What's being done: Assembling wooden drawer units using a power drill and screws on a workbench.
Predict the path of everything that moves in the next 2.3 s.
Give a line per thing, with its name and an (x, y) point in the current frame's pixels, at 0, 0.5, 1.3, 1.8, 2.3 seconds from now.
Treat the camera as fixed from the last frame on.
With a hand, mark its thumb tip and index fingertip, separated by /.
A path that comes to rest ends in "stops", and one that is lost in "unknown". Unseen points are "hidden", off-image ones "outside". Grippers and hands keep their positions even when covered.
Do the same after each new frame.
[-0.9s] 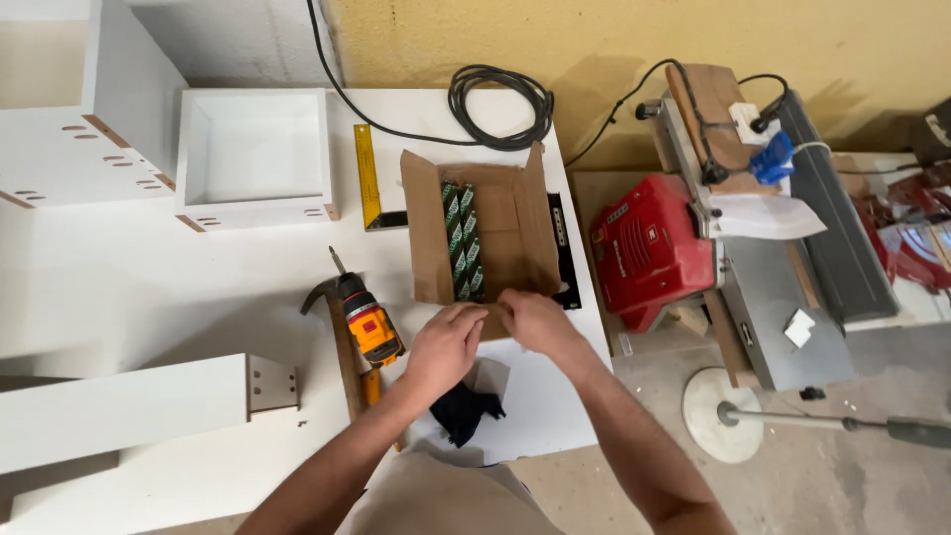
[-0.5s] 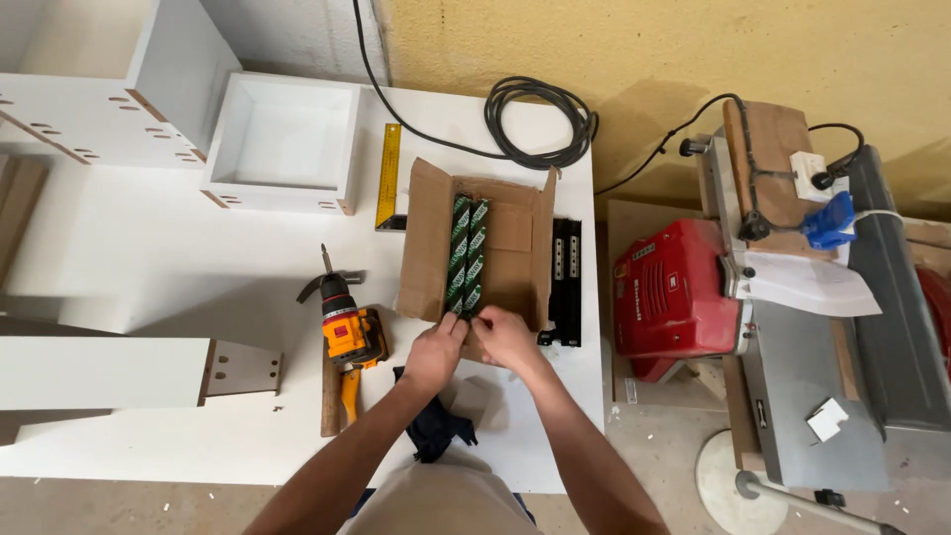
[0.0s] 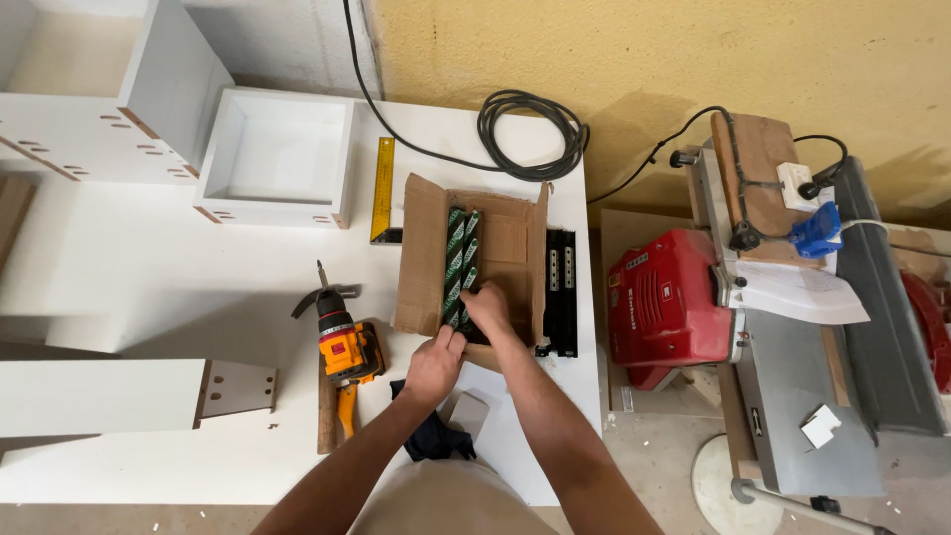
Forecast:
green and white wrapped drawer slide pack: (470, 267) (496, 273) stops
green and white wrapped drawer slide pack: (453, 265) (453, 265) (453, 265) (456, 268) (473, 270)
right hand: (459, 291)/(477, 291) (487, 295)/(498, 298) (474, 296)/(489, 295) (449, 282)/(464, 286) (479, 273)/(478, 280)

